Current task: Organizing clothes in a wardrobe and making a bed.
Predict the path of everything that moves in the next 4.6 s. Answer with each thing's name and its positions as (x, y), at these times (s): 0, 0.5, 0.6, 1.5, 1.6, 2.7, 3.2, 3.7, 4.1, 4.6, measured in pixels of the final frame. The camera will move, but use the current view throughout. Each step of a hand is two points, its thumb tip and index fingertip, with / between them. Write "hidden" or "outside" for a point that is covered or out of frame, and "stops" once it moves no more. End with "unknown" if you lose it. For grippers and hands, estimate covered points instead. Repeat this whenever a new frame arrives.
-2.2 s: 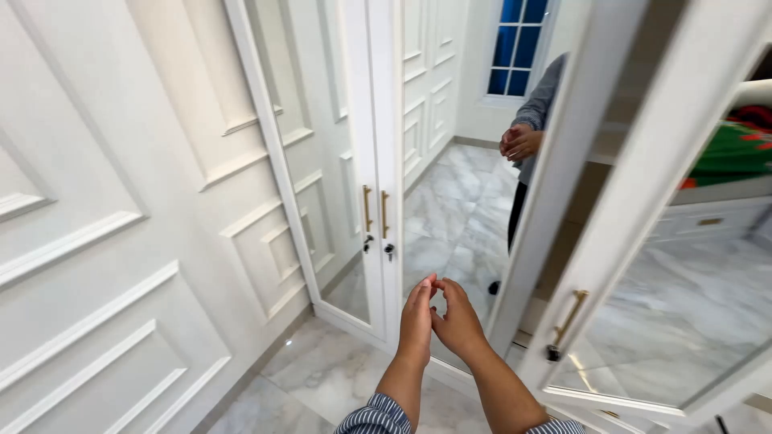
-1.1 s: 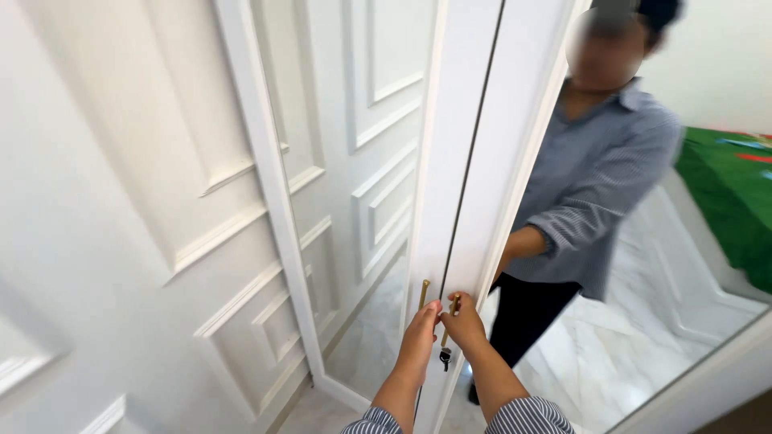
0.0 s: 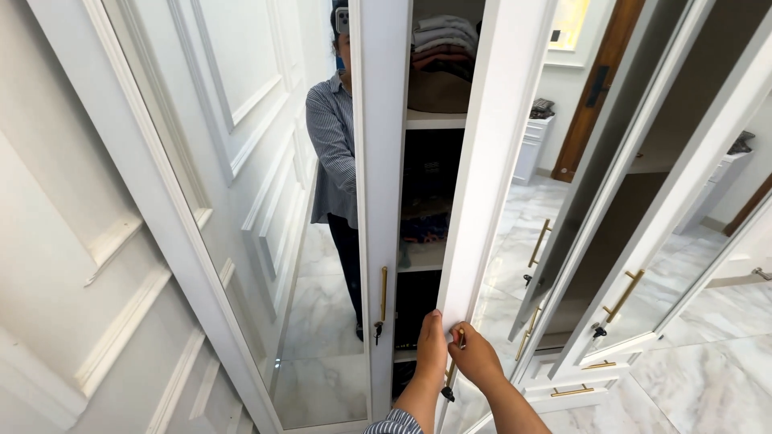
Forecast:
mirrored wardrobe door, right-hinged: (531, 205) (519, 213) (516, 219) (636, 246) (670, 241) (604, 65) stops
stack of folded black and beige trousers: hidden (559, 78) (559, 78) (559, 78) (559, 78) (559, 78) (559, 78) (559, 78) (559, 78) (510, 55)
left hand: (434, 313)/(443, 310) (438, 323)/(455, 326) (441, 327)/(457, 327) (525, 370)/(537, 371) (550, 382)/(565, 387) (528, 313)/(546, 306) (503, 205)/(496, 185) (483, 141)/(480, 122) (468, 124)/(458, 95) (471, 118)/(457, 100)
right hand: (451, 347)/(457, 344) (459, 372)/(466, 368) (461, 376)/(469, 372) (537, 396)/(546, 394) (566, 410)/(576, 397) (532, 342)/(548, 299) (498, 223)/(497, 178) (488, 148)/(496, 117) (480, 135)/(486, 93) (517, 97)/(512, 70)

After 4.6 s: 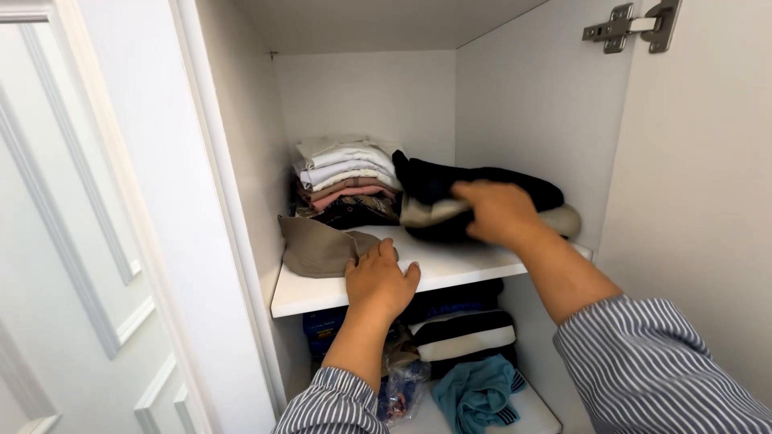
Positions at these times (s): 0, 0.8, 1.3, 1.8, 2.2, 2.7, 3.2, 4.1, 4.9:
stack of folded black and beige trousers: (476, 199) (487, 198) (481, 191) (488, 198) (485, 206) (481, 212) (518, 154) (493, 209) (493, 209)
taupe gathered cloth cap: (323, 248) (323, 248) (323, 248) (323, 248) (323, 248) (323, 248) (323, 248) (337, 239) (437, 187)
left hand: (413, 266)/(386, 241) (438, 266)/(401, 209) (437, 258)/(419, 222) (444, 233)/(408, 202) (450, 257)/(398, 207) (413, 211)/(380, 186) (405, 207)/(370, 193) (375, 253)/(368, 250) (422, 202)/(383, 172)
right hand: (473, 226)/(455, 190) (474, 235)/(445, 198) (475, 180)/(469, 151) (485, 236)/(462, 194) (508, 243)/(469, 206) (473, 262)/(462, 185) (551, 126)/(573, 94) (485, 263)/(462, 197) (428, 136)/(453, 122)

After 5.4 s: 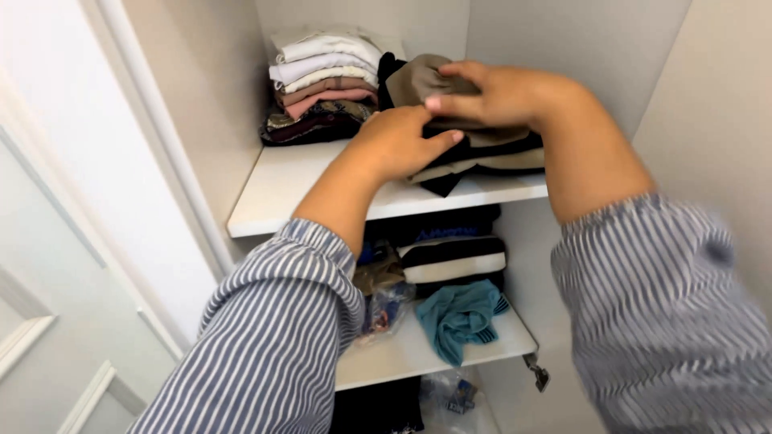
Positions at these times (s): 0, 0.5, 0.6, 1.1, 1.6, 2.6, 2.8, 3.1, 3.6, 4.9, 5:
taupe gathered cloth cap: (428, 84) (476, 79) (476, 79) (481, 71) stops
clear plastic bag of clothes: (384, 299) (384, 299) (384, 299) (384, 299) (384, 299) (393, 296) (390, 296) (377, 293) (352, 283) stops
light blue underwear: (461, 317) (461, 317) (461, 317) (461, 317) (461, 317) (461, 317) (461, 317) (461, 317) (449, 276) outside outside
left hand: (460, 140)/(441, 122) (472, 135)/(460, 112) (469, 136)/(459, 110) (438, 167)/(445, 130) (392, 291)/(395, 279) (357, 301)/(366, 306) (361, 295)/(366, 299) (369, 308)/(351, 308) (434, 350)/(401, 317) (437, 372)/(420, 361) (443, 396)/(425, 393)
right hand: (439, 102)/(453, 72) (474, 121)/(458, 105) (469, 121)/(459, 102) (501, 111)/(498, 98) (443, 255)/(479, 221) (421, 293)/(417, 302) (410, 301)/(405, 306) (399, 310)/(397, 314) (450, 342)/(461, 307) (455, 391)/(449, 352) (436, 421)/(426, 389)

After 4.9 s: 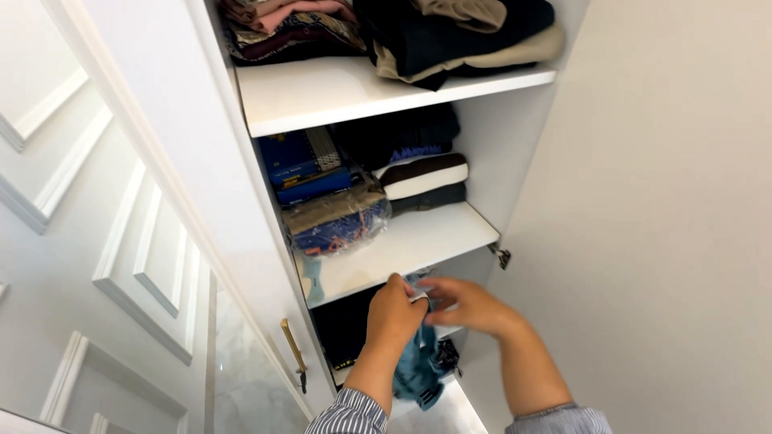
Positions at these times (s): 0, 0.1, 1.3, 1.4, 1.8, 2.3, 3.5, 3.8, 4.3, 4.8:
light blue underwear: (419, 356) (423, 406) outside outside outside outside (502, 341) (490, 333) (483, 227) (472, 220)
left hand: (420, 296)/(404, 288) (426, 315)/(410, 314) outside outside outside outside (459, 301)/(455, 287) (458, 314)/(467, 313) (440, 272)/(439, 254) (397, 273)/(395, 255)
right hand: (437, 310)/(430, 278) (420, 336)/(411, 311) outside outside/(487, 428) (496, 402)/(506, 395) outside (478, 257)/(500, 232) (459, 322)/(458, 308) (442, 266)/(458, 232) (403, 254)/(386, 258)

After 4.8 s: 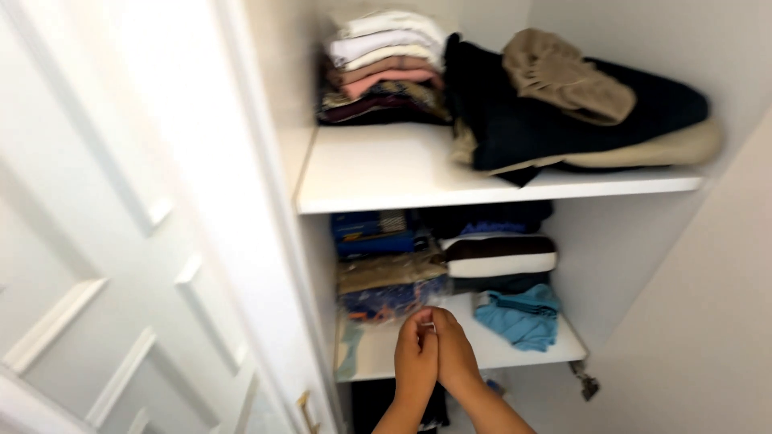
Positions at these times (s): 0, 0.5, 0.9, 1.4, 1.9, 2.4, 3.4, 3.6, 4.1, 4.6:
mirrored wardrobe door, right-hinged: (706, 313) (706, 313) (706, 313) (706, 313) (706, 313) (706, 313) (706, 313) (706, 313) (706, 313) (522, 251)
mirrored wardrobe door, left-hinged: (139, 229) (139, 229) (150, 220) (156, 231) (110, 276) outside outside stops
left hand: (431, 333)/(430, 314) (348, 363)/(330, 352) (347, 363)/(327, 364) (310, 376)/(268, 371) outside outside outside/(561, 430) outside outside (470, 425)/(510, 399)
right hand: (438, 314)/(421, 316) (364, 350)/(380, 315) (327, 372)/(339, 332) (284, 411)/(307, 351) outside outside outside outside outside outside

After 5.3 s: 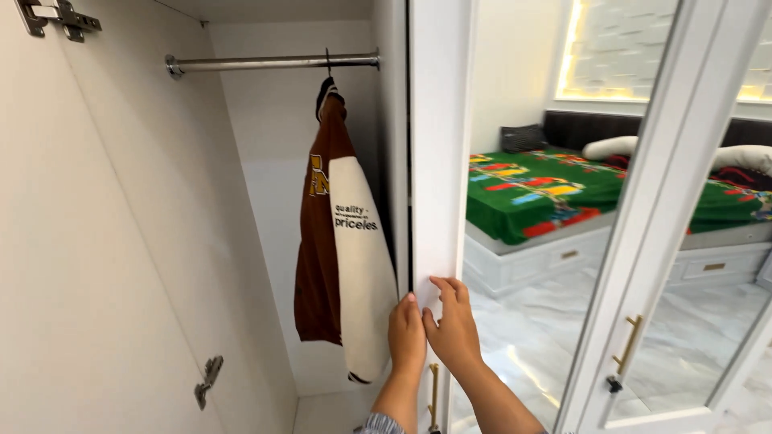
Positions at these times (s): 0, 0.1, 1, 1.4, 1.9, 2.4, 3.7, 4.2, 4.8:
mirrored wardrobe door, right-hinged: (525, 217) (578, 172) stops
mirrored wardrobe door, left-hinged: (84, 241) (84, 241) (84, 241) (84, 241) (84, 241) (84, 241) (84, 241) (84, 241) (301, 198)
brown and cream jacket on a hanger: (344, 235) (344, 235) (436, 226) (402, 212) (394, 210) (415, 186) stops
left hand: (412, 297)/(414, 296) (413, 288)/(411, 281) (421, 143)/(415, 147) (379, 134)/(373, 142) (388, 144)/(373, 152) (394, 193)/(388, 183) (330, 297)/(312, 280) (295, 266)/(287, 258) (289, 283)/(304, 283)
right hand: (426, 312)/(432, 277) (432, 294)/(436, 269) (419, 145)/(416, 142) (375, 154)/(374, 130) (381, 162)/(390, 128) (401, 207)/(408, 185) (358, 300)/(353, 287) (326, 276)/(332, 263) (338, 264)/(336, 260)

